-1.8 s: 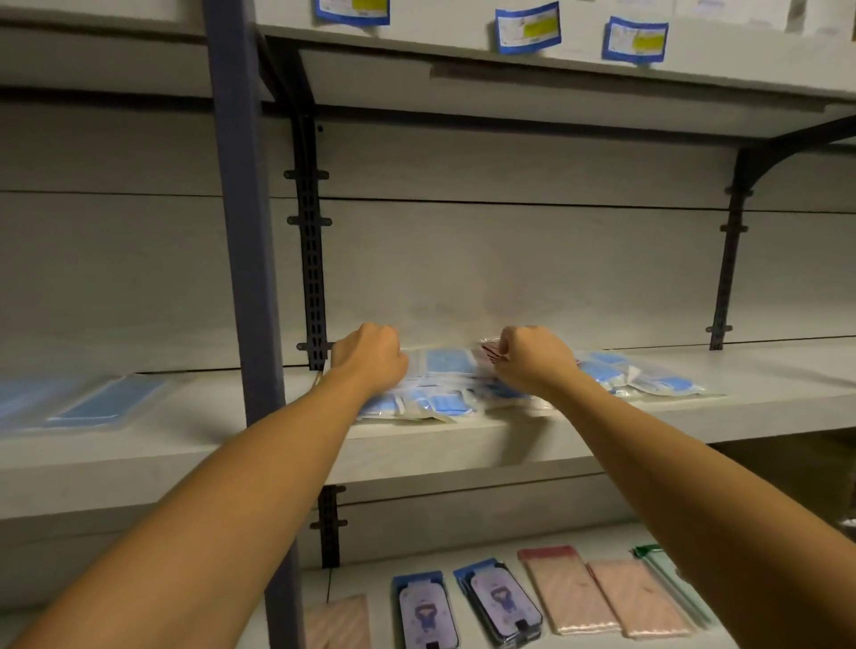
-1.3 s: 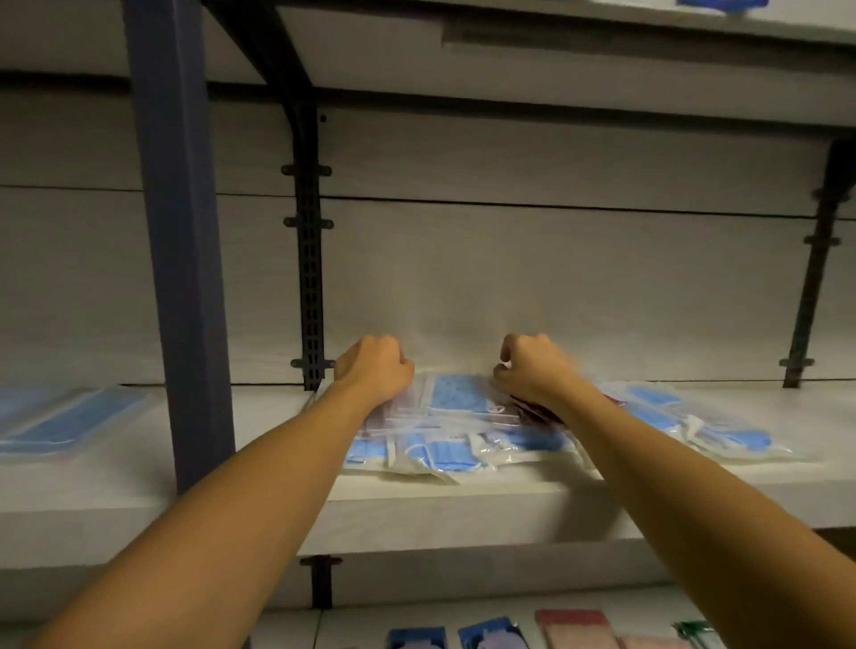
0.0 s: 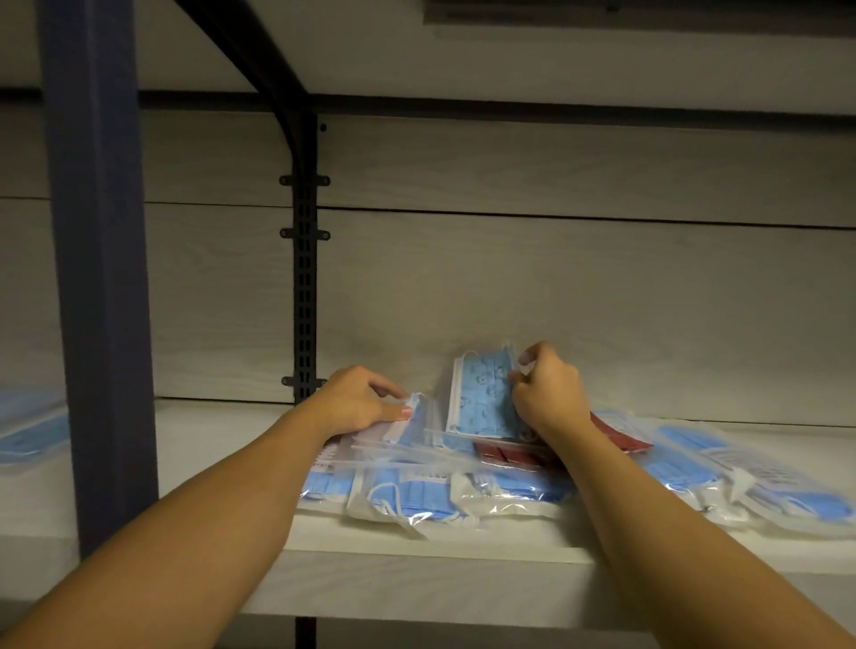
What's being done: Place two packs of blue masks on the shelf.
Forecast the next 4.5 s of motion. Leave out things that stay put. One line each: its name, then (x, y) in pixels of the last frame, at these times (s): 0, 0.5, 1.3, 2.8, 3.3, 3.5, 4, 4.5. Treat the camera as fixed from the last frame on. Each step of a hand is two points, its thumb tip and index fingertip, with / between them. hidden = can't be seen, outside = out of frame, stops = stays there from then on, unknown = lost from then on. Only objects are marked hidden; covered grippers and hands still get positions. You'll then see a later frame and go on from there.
blue mask pack with purple cartoon print: (399, 422) (393, 418) (380, 418) hidden hidden hidden outside outside
blue mask pack with dark line print: (484, 395) (482, 398) (456, 397) outside outside outside outside outside
left hand: (413, 411)/(407, 396) (392, 412)/(381, 381) (361, 413)/(339, 367) unknown
right hand: (516, 372)/(523, 361) (507, 375)/(518, 366) (473, 392)/(480, 382) outside outside outside outside outside

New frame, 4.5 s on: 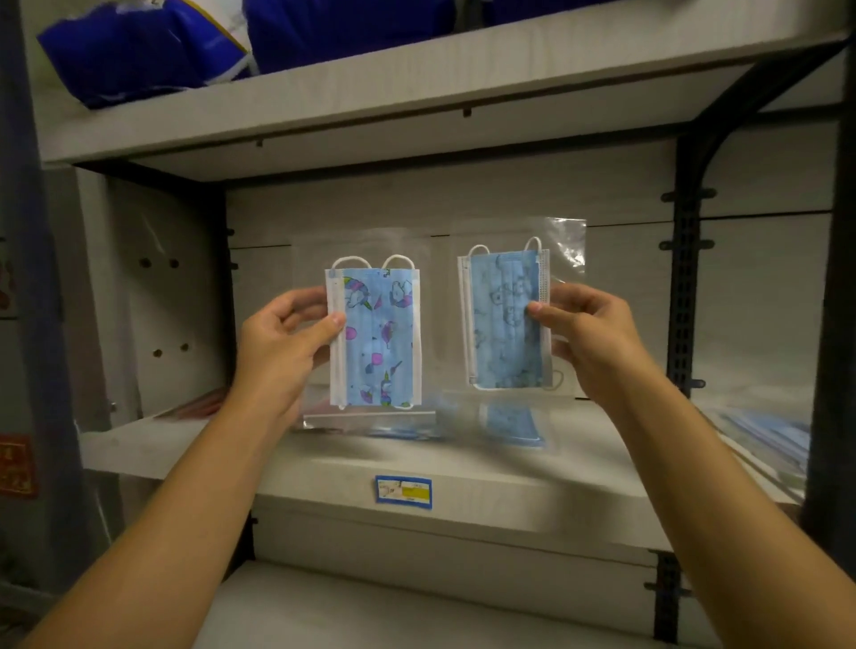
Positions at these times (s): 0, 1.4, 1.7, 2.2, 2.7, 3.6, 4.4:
blue mask pack with purple cartoon print: (374, 337) (277, 321) (195, 322) (169, 338) (223, 330) (269, 404) (272, 406)
blue mask pack with dark line print: (506, 320) (409, 412) stops
left hand: (341, 317)/(335, 296) (251, 301)/(245, 284) (174, 300)/(168, 283) (155, 314)/(151, 300) (213, 314)/(208, 301) (266, 396)/(266, 369) (271, 380)/(283, 368)
right hand: (530, 307)/(531, 299) (401, 343)/(406, 336) (321, 343)/(328, 334) (290, 347)/(296, 338) (311, 329)/(314, 323) (307, 352)/(312, 343) (314, 386)/(323, 377)

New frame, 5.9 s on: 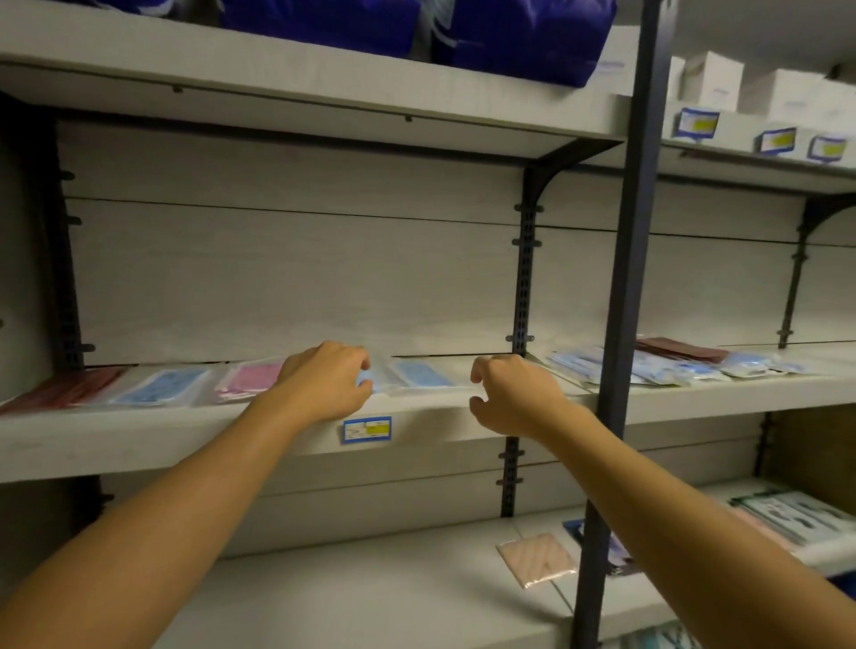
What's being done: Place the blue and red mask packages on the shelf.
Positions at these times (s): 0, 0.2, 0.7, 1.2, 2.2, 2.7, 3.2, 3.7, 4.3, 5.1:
blue mask pack with small colorful print: hidden hidden hidden hidden hidden hidden (635, 355) (632, 354) (628, 353) (676, 287)
red mask pack: (682, 348) (682, 348) (682, 348) (682, 348) (682, 348) (682, 348) (682, 348) (686, 347) (698, 343) (687, 324)
left hand: (371, 375)/(368, 360) (405, 389)/(405, 373) (468, 363)/(460, 350) (525, 369)/(511, 355) (694, 369)/(676, 356) (662, 346)/(648, 340) (633, 334)/(624, 344) (630, 353)/(612, 347) (628, 353)/(595, 346) (656, 303)/(644, 279)
right hand: (475, 397)/(476, 381) (493, 403)/(492, 378) (529, 386)/(528, 372) (571, 385)/(568, 372) (728, 384)/(719, 369) (722, 346)/(713, 338) (692, 341)/(707, 334) (703, 340)/(701, 332) (724, 336)/(719, 340) (703, 315)/(697, 314)

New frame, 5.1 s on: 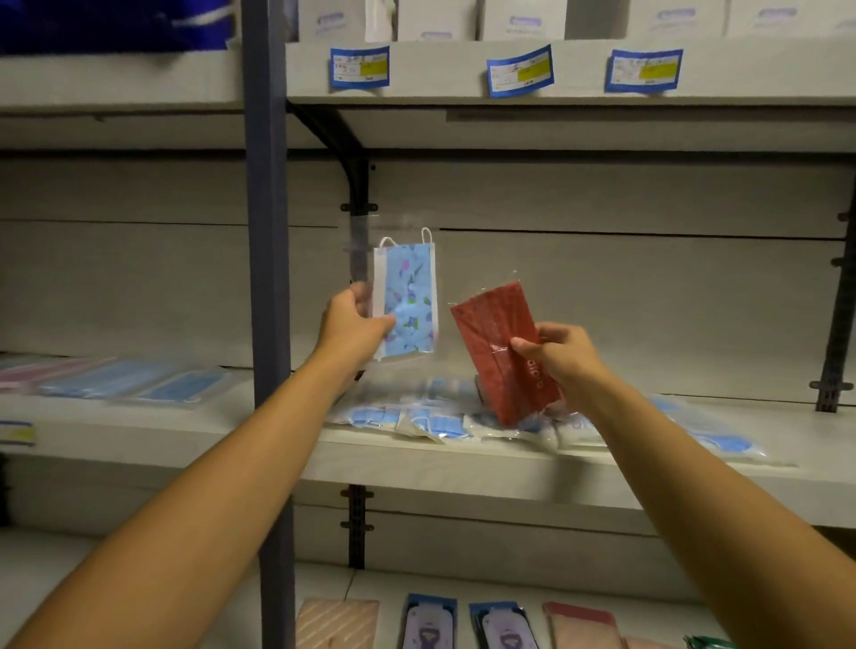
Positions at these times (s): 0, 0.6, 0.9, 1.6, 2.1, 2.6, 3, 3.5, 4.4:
blue mask pack with small colorful print: (407, 298) (290, 303) (115, 313) outside outside outside outside outside outside
red mask pack: (506, 353) (377, 344) (280, 342) (17, 394) outside outside outside (3, 311) (65, 306)
left hand: (394, 320)/(383, 287) (269, 314)/(253, 292) (98, 335)/(82, 310) outside outside outside outside outside outside
right hand: (510, 341)/(509, 340) (390, 338)/(388, 328) (285, 332)/(286, 319) outside/(0, 375) outside outside outside outside (15, 302)/(12, 295)

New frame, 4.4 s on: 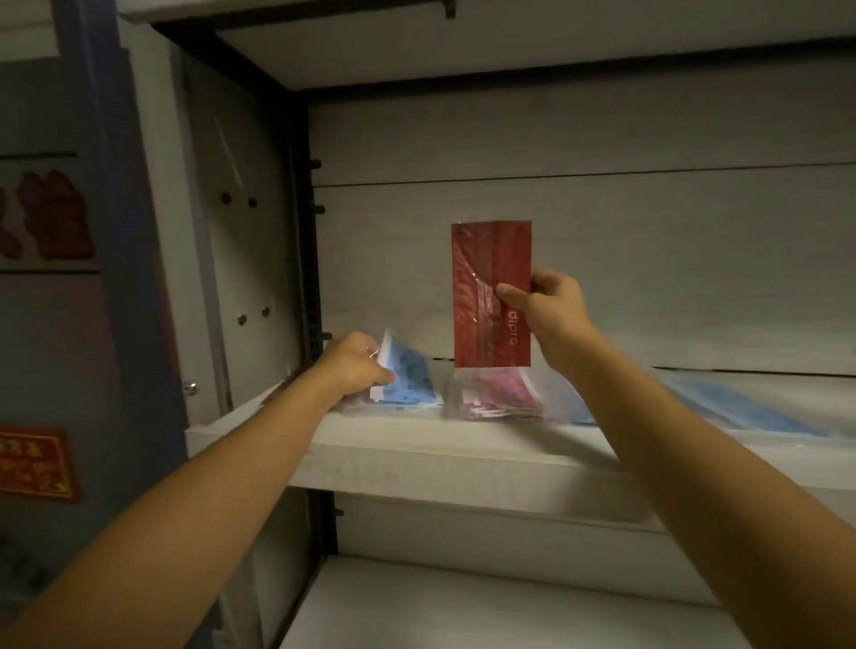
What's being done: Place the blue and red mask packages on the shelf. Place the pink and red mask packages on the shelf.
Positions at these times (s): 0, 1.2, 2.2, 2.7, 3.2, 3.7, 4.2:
blue mask pack with small colorful print: (403, 375) (402, 392) (402, 392) (402, 392) (402, 392) hidden hidden
red mask pack: (492, 293) (332, 356) (317, 376) (317, 376) (317, 376) hidden hidden
left hand: (393, 380)/(376, 367) (282, 333)/(273, 311) (457, 379)/(460, 374) (702, 453)/(696, 439) outside outside outside
right hand: (498, 290)/(497, 280) (328, 349)/(334, 347) (508, 379)/(512, 376) (810, 476)/(785, 444) outside outside outside

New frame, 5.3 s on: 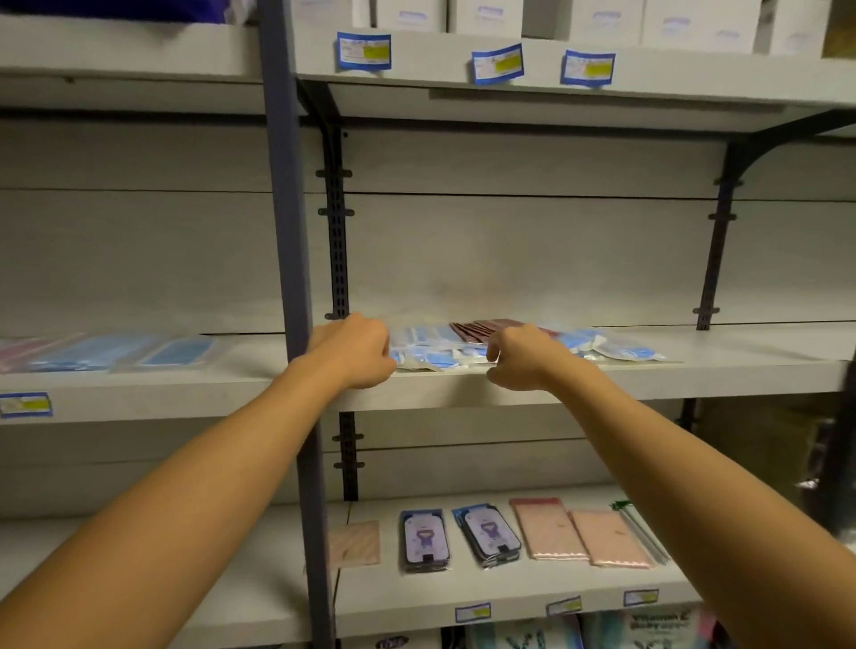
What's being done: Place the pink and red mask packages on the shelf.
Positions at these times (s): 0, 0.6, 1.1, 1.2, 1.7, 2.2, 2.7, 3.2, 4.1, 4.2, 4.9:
pink patterned mask pack: hidden hidden hidden hidden hidden hidden hidden (430, 341) (429, 316) (426, 309) (397, 288)
red mask pack: (498, 327) (498, 327) (498, 327) (498, 327) (517, 336) (517, 333) (521, 334) (516, 330) (506, 318) (504, 315) (449, 290)
left hand: (388, 356)/(382, 361) (429, 324)/(424, 328) (442, 310)/(426, 321) (443, 313)/(425, 324) (446, 327)/(429, 327) (422, 312)/(426, 305) (414, 306)/(420, 298) (438, 300)/(424, 306) (425, 309)/(424, 300) (422, 300)/(420, 288) (386, 267)/(378, 254)
right hand: (497, 372)/(500, 362) (516, 325)/(510, 323) (517, 314)/(522, 313) (510, 317)/(519, 315) (514, 322)/(527, 323) (511, 314)/(533, 318) (513, 325)/(529, 323) (513, 311)/(519, 317) (499, 303)/(503, 302) (497, 301)/(500, 296) (454, 278)/(458, 267)

